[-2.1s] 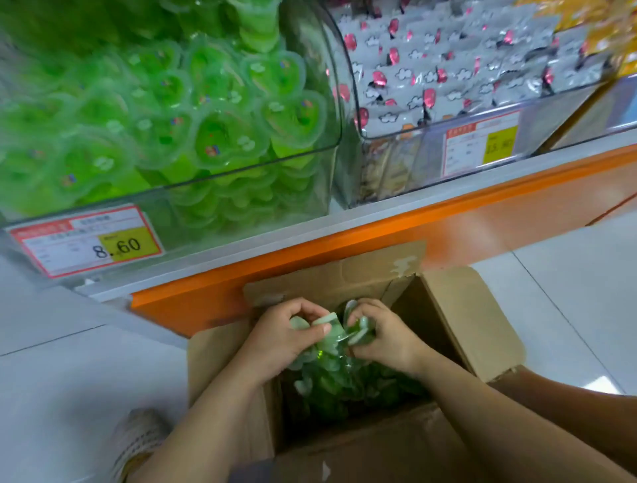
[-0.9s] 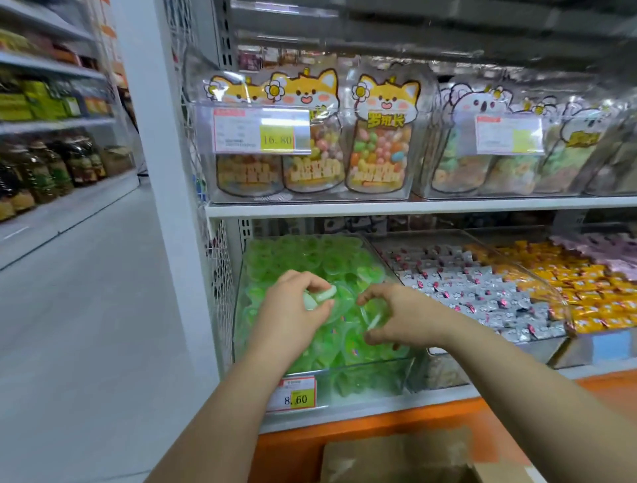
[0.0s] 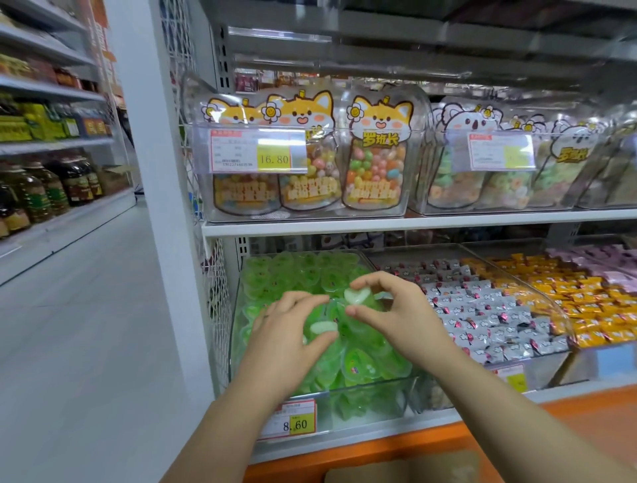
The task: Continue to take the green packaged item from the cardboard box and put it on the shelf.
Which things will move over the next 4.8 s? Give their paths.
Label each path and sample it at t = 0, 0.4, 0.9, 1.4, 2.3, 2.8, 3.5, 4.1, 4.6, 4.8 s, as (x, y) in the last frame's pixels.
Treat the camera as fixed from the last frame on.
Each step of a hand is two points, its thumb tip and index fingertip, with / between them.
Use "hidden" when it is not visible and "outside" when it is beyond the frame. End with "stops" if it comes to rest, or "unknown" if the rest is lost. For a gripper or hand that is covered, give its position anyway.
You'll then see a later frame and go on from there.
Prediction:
green jelly cup: (358, 302) (342, 300) (337, 294) (342, 299) (343, 296) (347, 292) (347, 302) stops
left hand: (338, 328)/(334, 289) (339, 306)/(339, 283) (327, 291)/(322, 290) (331, 296)/(332, 294) (343, 298)/(337, 286) (345, 297)/(341, 284) (339, 302)/(342, 289) (353, 332)/(361, 321) (362, 336)/(360, 320) (363, 335)/(361, 318)
right hand: (344, 309)/(351, 291) (345, 279)/(337, 283) (376, 301)/(366, 289) (369, 305)/(359, 294) (367, 302)/(356, 302) (371, 303)/(357, 305) (371, 322)/(358, 305) (374, 330)/(360, 303) (380, 369)/(361, 306) (380, 365)/(362, 307)

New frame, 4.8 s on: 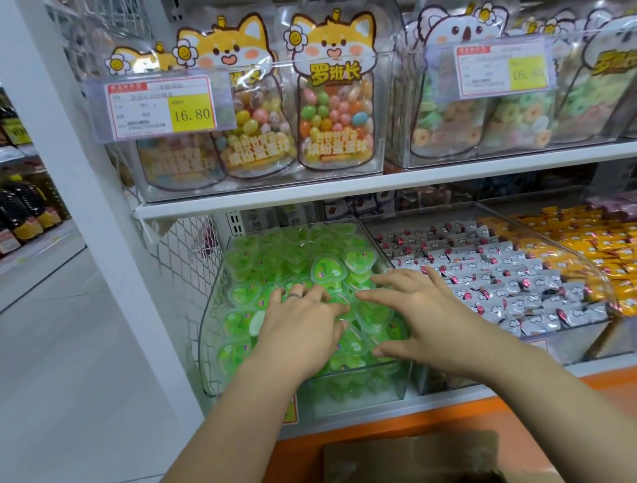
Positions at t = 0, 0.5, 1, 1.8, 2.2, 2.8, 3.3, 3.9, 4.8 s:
green jelly cup: (372, 313) hidden hidden (372, 301) (372, 301) (377, 290) (294, 252) (298, 279) (288, 281)
left hand: (350, 314)/(352, 294) (353, 318)/(353, 299) (356, 352)/(350, 307) (355, 346)/(353, 308) (355, 352)/(356, 313) (345, 315)/(343, 285) (278, 250)/(278, 236) (279, 264)/(278, 256) (259, 286)/(264, 270)
right hand: (365, 349)/(345, 284) (368, 370)/(362, 356) (368, 366)/(363, 352) (379, 362)/(368, 330) (382, 368)/(378, 344) (363, 294)/(360, 259) (297, 263)/(292, 233) (319, 287)/(308, 273) (290, 302)/(281, 278)

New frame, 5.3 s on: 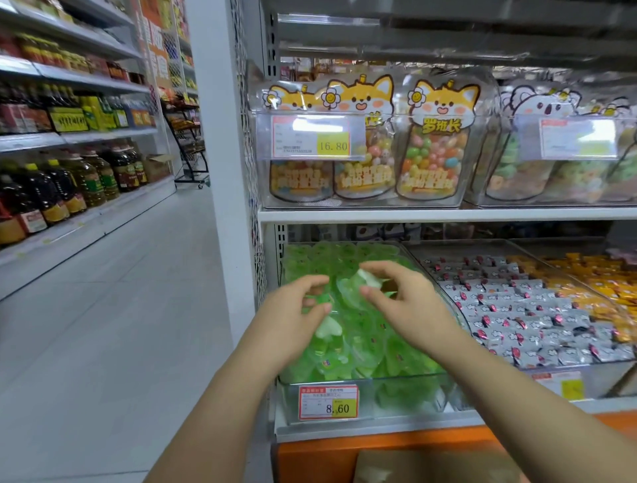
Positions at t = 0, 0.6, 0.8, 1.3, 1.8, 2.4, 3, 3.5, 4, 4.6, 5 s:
green jelly cup: (358, 289) (331, 289) (330, 290) (324, 291) (326, 289) (324, 289) hidden hidden hidden hidden hidden
green jelly cup: (328, 334) (328, 334) (328, 334) (328, 334) (328, 334) (328, 331) (318, 298) (310, 278) (291, 275) (294, 280) hidden
left hand: (330, 300)/(331, 272) (324, 282)/(323, 270) (318, 284)/(320, 272) (309, 296)/(311, 277) (321, 291)/(316, 273) (308, 300)/(318, 276) (312, 307)/(303, 302) (305, 284)/(301, 287) (294, 313)/(293, 270) (293, 316)/(295, 275) (293, 317)/(294, 275)
right hand: (360, 284)/(355, 264) (359, 286)/(350, 269) (359, 292)/(349, 275) (362, 301)/(344, 284) (366, 301)/(345, 284) (327, 330)/(313, 297) (321, 280)/(313, 273) (304, 305)/(305, 271) (299, 279)/(298, 275) (305, 277)/(294, 264) (297, 289)/(285, 280)

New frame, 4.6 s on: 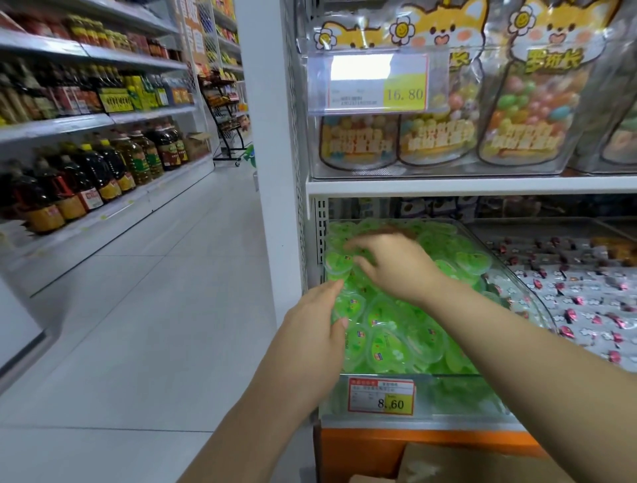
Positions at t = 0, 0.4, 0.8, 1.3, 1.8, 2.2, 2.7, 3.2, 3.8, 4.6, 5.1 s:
bunch of green jelly cups: hidden hidden hidden hidden hidden outside outside outside outside outside (454, 327)
bunch of green jelly cups: hidden hidden hidden hidden hidden hidden hidden outside outside outside (532, 331)
left hand: (343, 302)/(344, 256) (342, 303)/(343, 256) (346, 305)/(348, 261) outside outside outside outside outside outside outside (470, 316)/(467, 295)
right hand: (353, 258)/(339, 243) (343, 271)/(330, 261) (370, 289)/(354, 265) (563, 481)/(543, 469) outside outside outside outside outside outside (504, 362)/(515, 328)

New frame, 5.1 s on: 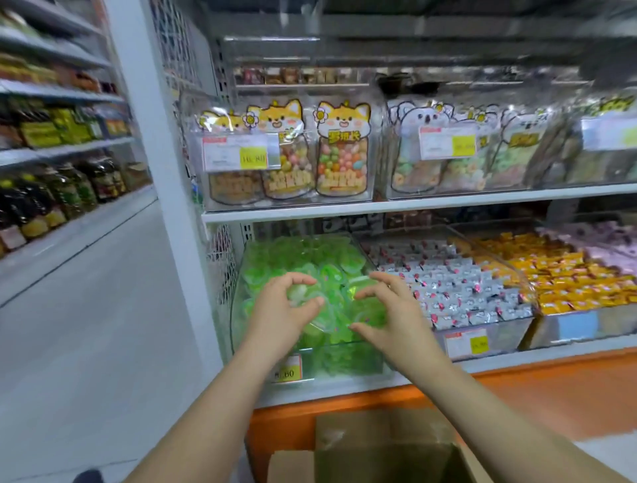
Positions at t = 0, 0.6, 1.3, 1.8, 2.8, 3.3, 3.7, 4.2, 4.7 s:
bunch of green jelly cups: (313, 307) (331, 295) (343, 300) hidden hidden hidden hidden hidden hidden
bunch of green jelly cups: (366, 304) (362, 298) (367, 304) (365, 278) hidden hidden hidden hidden hidden
green jelly cup: hidden hidden hidden hidden (256, 286) (245, 302) (243, 305) hidden hidden
green jelly cup: hidden hidden hidden hidden hidden hidden hidden (315, 297) (272, 315)
left hand: (324, 298)/(319, 284) (344, 295)/(342, 280) (350, 283)/(341, 273) (355, 294)/(333, 270) (224, 324)/(236, 311) (224, 328)/(240, 313) (223, 325)/(235, 316) (235, 304)/(247, 298) (261, 295)/(268, 287)
right hand: (351, 328)/(356, 303) (365, 306)/(350, 284) (378, 304)/(371, 298) (380, 281)/(375, 279) (271, 284)/(270, 270) (253, 297)/(260, 283) (280, 283)/(282, 266) (317, 316)/(324, 288) (284, 327)/(254, 301)

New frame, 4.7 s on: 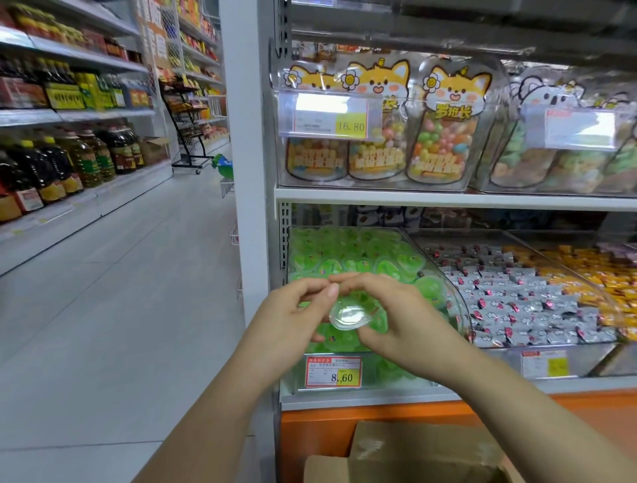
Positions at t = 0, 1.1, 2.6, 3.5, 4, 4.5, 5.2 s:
green jelly cup: (351, 312) (335, 298) (335, 290) hidden hidden hidden hidden
green jelly cup: hidden hidden (375, 291) (401, 279) (393, 310) (364, 297) (367, 292)
left hand: (338, 287)/(345, 279) (318, 307)/(334, 283) (304, 309)/(318, 271) (365, 291)/(373, 270) (387, 314)/(402, 308) (333, 299)/(343, 273) (334, 299)/(345, 270)
right hand: (358, 326)/(328, 294) (345, 302)/(342, 288) (381, 288)/(380, 265) (395, 292)/(397, 252) (389, 314)/(387, 299) (368, 292)/(376, 285) (403, 293)/(411, 271)

